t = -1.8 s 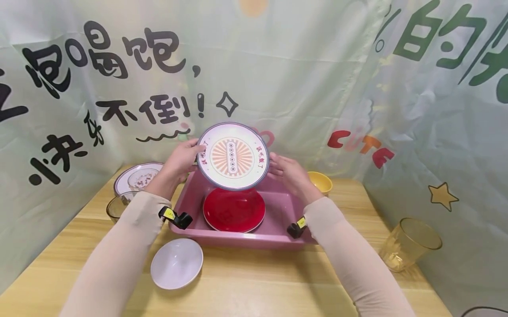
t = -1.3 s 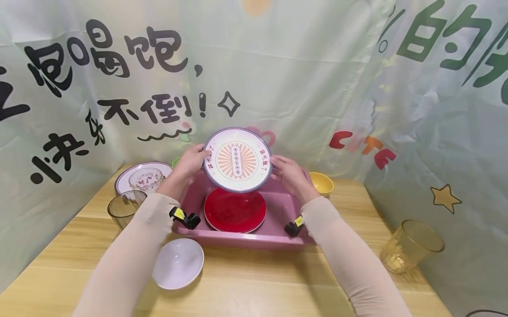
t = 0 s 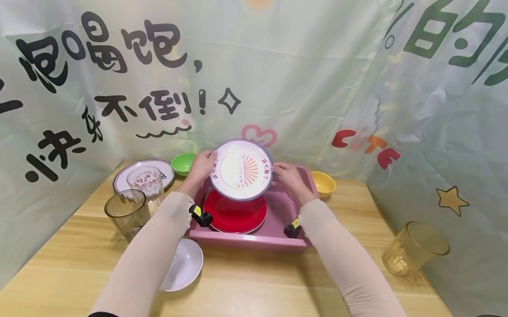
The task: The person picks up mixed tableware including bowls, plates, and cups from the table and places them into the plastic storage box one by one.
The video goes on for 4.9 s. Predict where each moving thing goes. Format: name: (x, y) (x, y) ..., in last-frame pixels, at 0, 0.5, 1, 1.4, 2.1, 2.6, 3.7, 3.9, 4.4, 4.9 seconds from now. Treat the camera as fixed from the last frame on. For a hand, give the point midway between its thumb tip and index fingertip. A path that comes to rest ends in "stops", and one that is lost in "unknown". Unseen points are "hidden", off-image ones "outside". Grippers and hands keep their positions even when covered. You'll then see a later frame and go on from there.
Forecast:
white plate with orange sunburst: (241, 170) (240, 175) (239, 182) (238, 188) (236, 195) (236, 199) (236, 204) stops
left hand: (219, 151) (217, 157) (218, 163) (216, 171) (213, 178) (213, 181) (214, 187) (213, 189) stops
right hand: (274, 166) (272, 172) (271, 179) (270, 186) (269, 195) (268, 198) (269, 203) stops

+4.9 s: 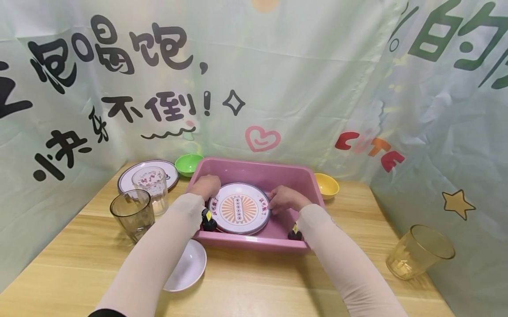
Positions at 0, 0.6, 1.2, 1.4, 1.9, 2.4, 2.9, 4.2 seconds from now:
left hand: (215, 193) (215, 192) (223, 184) (223, 181) (222, 172) (212, 161) (194, 150) (119, 156)
right hand: (273, 207) (274, 202) (278, 193) (279, 191) (282, 183) (295, 179) (307, 181) (323, 200)

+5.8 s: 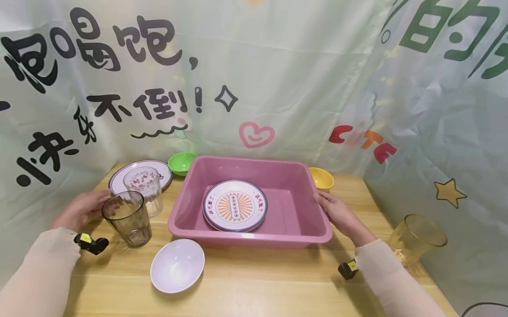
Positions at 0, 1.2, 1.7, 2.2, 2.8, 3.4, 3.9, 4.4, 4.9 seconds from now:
white plate with red Chinese characters: (141, 179) hidden hidden (124, 180) (115, 175) (103, 163) (97, 150) (90, 139) (103, 131)

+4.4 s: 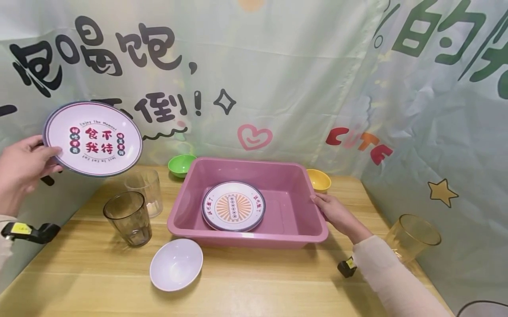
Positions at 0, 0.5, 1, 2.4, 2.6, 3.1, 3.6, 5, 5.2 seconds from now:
white plate with red Chinese characters: (93, 139) (105, 132) (128, 133) (187, 142) (196, 143) (219, 145) (232, 148) (241, 154) (240, 156)
left hand: (64, 140) (75, 130) (101, 134) (159, 132) (168, 132) (192, 134) (206, 141) (216, 151) (217, 152)
right hand: (315, 196) (315, 196) (313, 200) (309, 173) (304, 169) (293, 159) (284, 155) (276, 153) (275, 153)

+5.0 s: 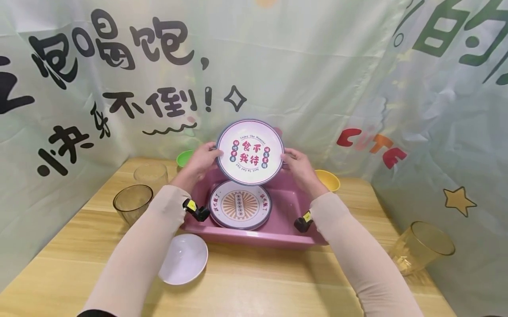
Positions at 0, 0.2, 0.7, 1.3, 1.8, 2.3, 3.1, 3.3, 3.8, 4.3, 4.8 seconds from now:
white plate with red Chinese characters: (250, 152) (249, 154) (247, 161) (245, 171) (243, 178) (243, 184) (242, 192) (242, 193) (243, 197) stops
left hand: (225, 148) (226, 150) (225, 154) (223, 160) (221, 167) (221, 170) (221, 179) (221, 180) (220, 183) (219, 185) (218, 187)
right hand: (286, 152) (285, 153) (282, 159) (277, 171) (275, 178) (275, 186) (275, 195) (275, 196) stops

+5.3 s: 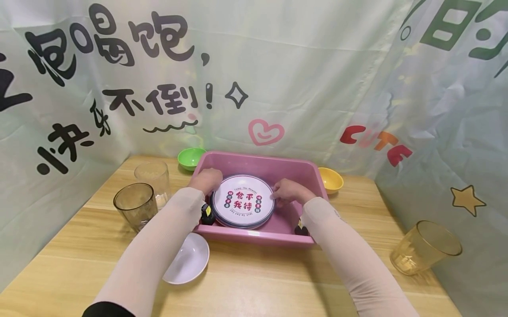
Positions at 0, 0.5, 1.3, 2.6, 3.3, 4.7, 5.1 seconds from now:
left hand: (216, 187) (217, 185) (222, 185) (220, 173) (199, 167) (144, 174) (135, 180)
right hand: (276, 199) (275, 199) (279, 190) (296, 177) (317, 180) (327, 195) (327, 195)

